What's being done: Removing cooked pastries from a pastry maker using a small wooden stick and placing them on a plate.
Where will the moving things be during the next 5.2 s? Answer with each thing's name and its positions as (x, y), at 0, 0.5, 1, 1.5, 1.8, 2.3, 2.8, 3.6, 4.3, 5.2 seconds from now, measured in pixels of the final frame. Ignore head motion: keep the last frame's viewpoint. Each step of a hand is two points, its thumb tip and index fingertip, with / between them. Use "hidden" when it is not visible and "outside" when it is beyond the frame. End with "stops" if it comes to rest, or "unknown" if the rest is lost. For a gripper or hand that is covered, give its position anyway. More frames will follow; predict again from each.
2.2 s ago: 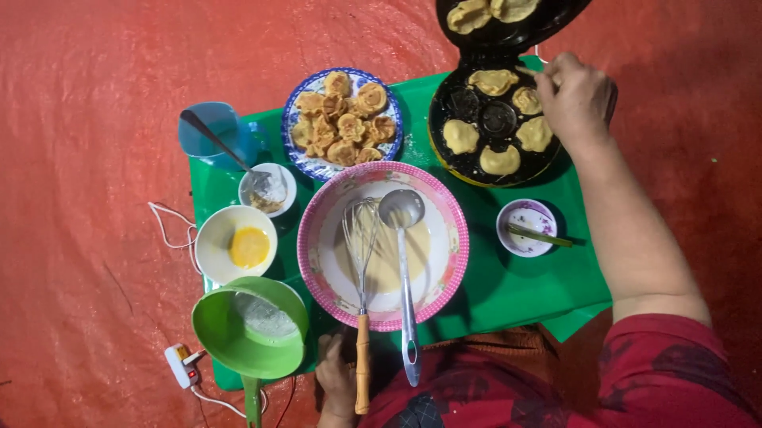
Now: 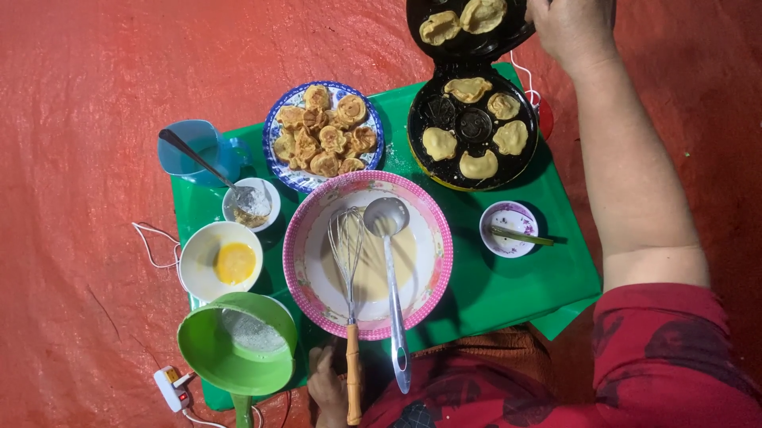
small wooden stick: hidden hidden hidden (512, 67) (528, 57) (517, 80) (525, 77) (497, 121) (500, 125) (507, 129)
small golden pastry: (482, 14) (482, 14) (486, 44) (490, 75) (492, 76) (491, 75) (495, 84) (474, 124) stops

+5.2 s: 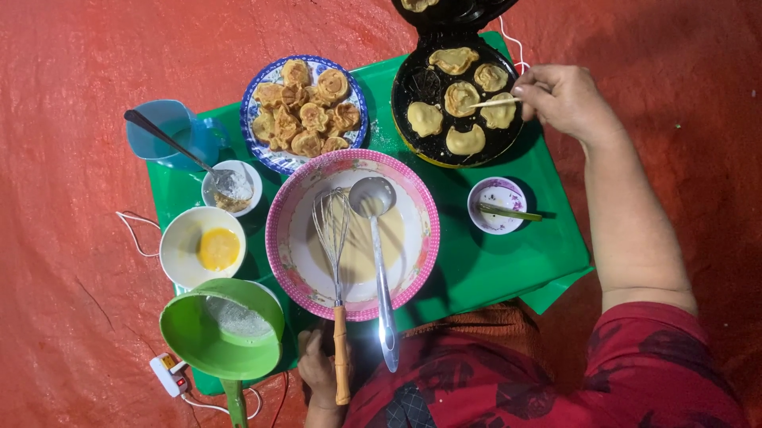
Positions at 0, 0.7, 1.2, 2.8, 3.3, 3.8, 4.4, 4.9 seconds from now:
small wooden stick: (495, 102) (482, 108) (472, 99) hidden hidden outside (459, 21) (452, 41)
small golden pastry: (419, 4) (419, 4) (419, 4) hidden hidden outside (426, 43) (423, 46)
right hand: (515, 92)/(514, 94) (505, 104)/(504, 103) (495, 94)/(496, 92) unknown

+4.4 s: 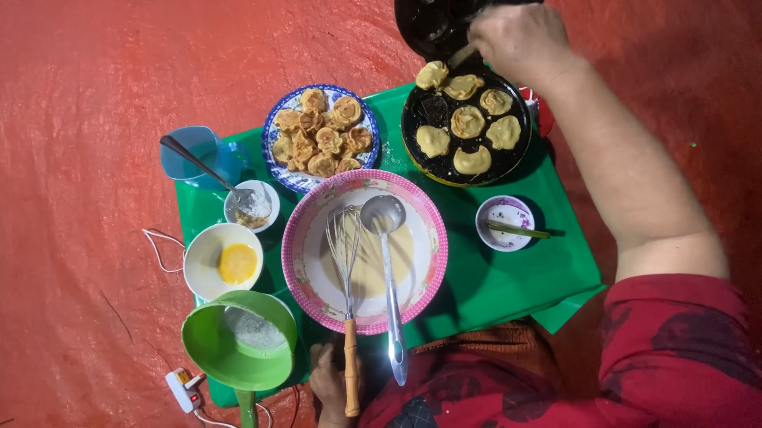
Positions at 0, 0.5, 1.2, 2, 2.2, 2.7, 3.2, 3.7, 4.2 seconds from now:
small wooden stick: (461, 55) (455, 72) (448, 94) (446, 106) (447, 101) (439, 99) (443, 92) (463, 82) (436, 98)
small golden pastry: (431, 75) (429, 77) (428, 103) (427, 108) (429, 107) (428, 109) (428, 107) (440, 93) (429, 106)
right hand: (476, 40)/(473, 35) (454, 56)/(451, 61) (463, 79)/(461, 82) (463, 93)/(460, 100) (462, 92)/(461, 86) (449, 88)/(448, 86) (461, 80)/(458, 79) (487, 76)/(480, 76) (457, 86)/(455, 86)

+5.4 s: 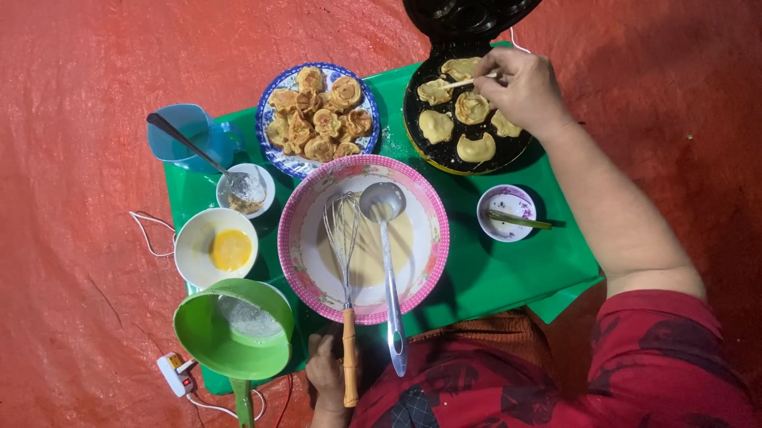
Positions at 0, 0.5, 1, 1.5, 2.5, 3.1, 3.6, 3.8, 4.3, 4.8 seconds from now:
small wooden stick: (458, 83) (457, 91) (460, 91) (443, 82) (438, 89) (448, 80) (444, 92) (453, 87) (459, 89) (446, 119)
right hand: (479, 80)/(477, 79) (468, 86)/(473, 86) (478, 90)/(481, 83) (462, 71)/(461, 67) (455, 83)/(459, 91) (470, 74)/(473, 70) (462, 84)/(463, 89) (475, 83)/(474, 78) (478, 87)/(476, 87) (462, 120)/(466, 115)

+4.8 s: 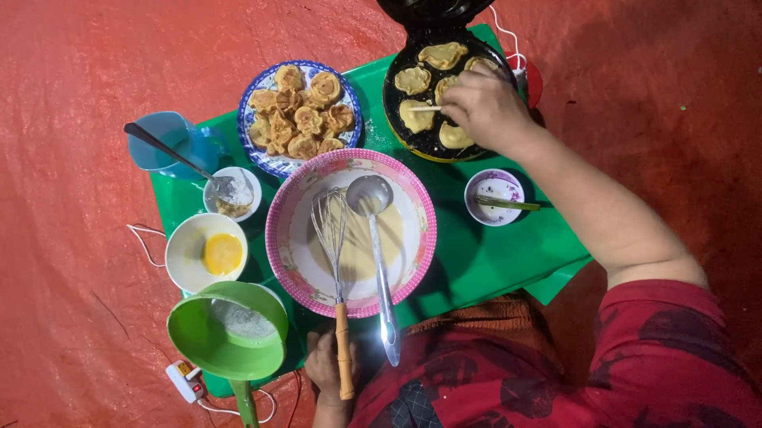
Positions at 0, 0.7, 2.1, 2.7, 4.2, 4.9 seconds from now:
small wooden stick: (425, 108) (423, 98) (503, 98) (498, 104) (487, 127) (487, 139)
right hand: (442, 108)/(445, 103) (444, 101)/(449, 97) (519, 112)/(514, 101) (514, 118)/(508, 109) (507, 139)/(499, 133) (506, 152)/(501, 145)

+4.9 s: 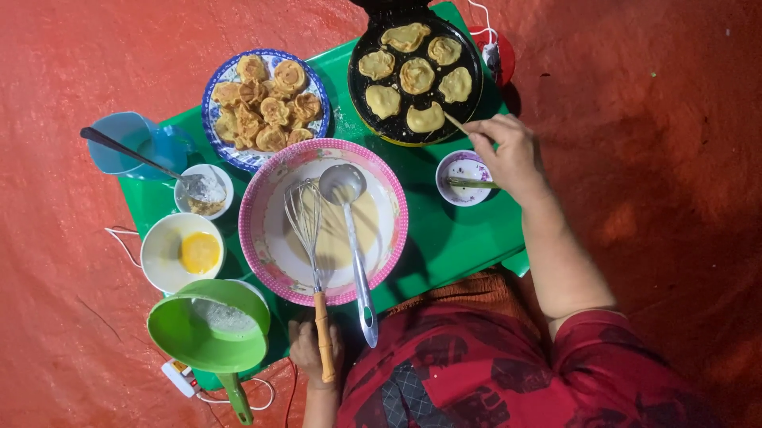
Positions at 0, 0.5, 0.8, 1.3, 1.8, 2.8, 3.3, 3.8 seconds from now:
small wooden stick: (454, 121) (444, 115) (451, 107) (427, 126) (430, 107) hidden hidden hidden
right hand: (473, 133)/(467, 126) (464, 126)/(455, 120) (469, 121)/(462, 114) (440, 138)/(432, 133) (447, 120)/(441, 115) (401, 189)/(408, 182) unknown

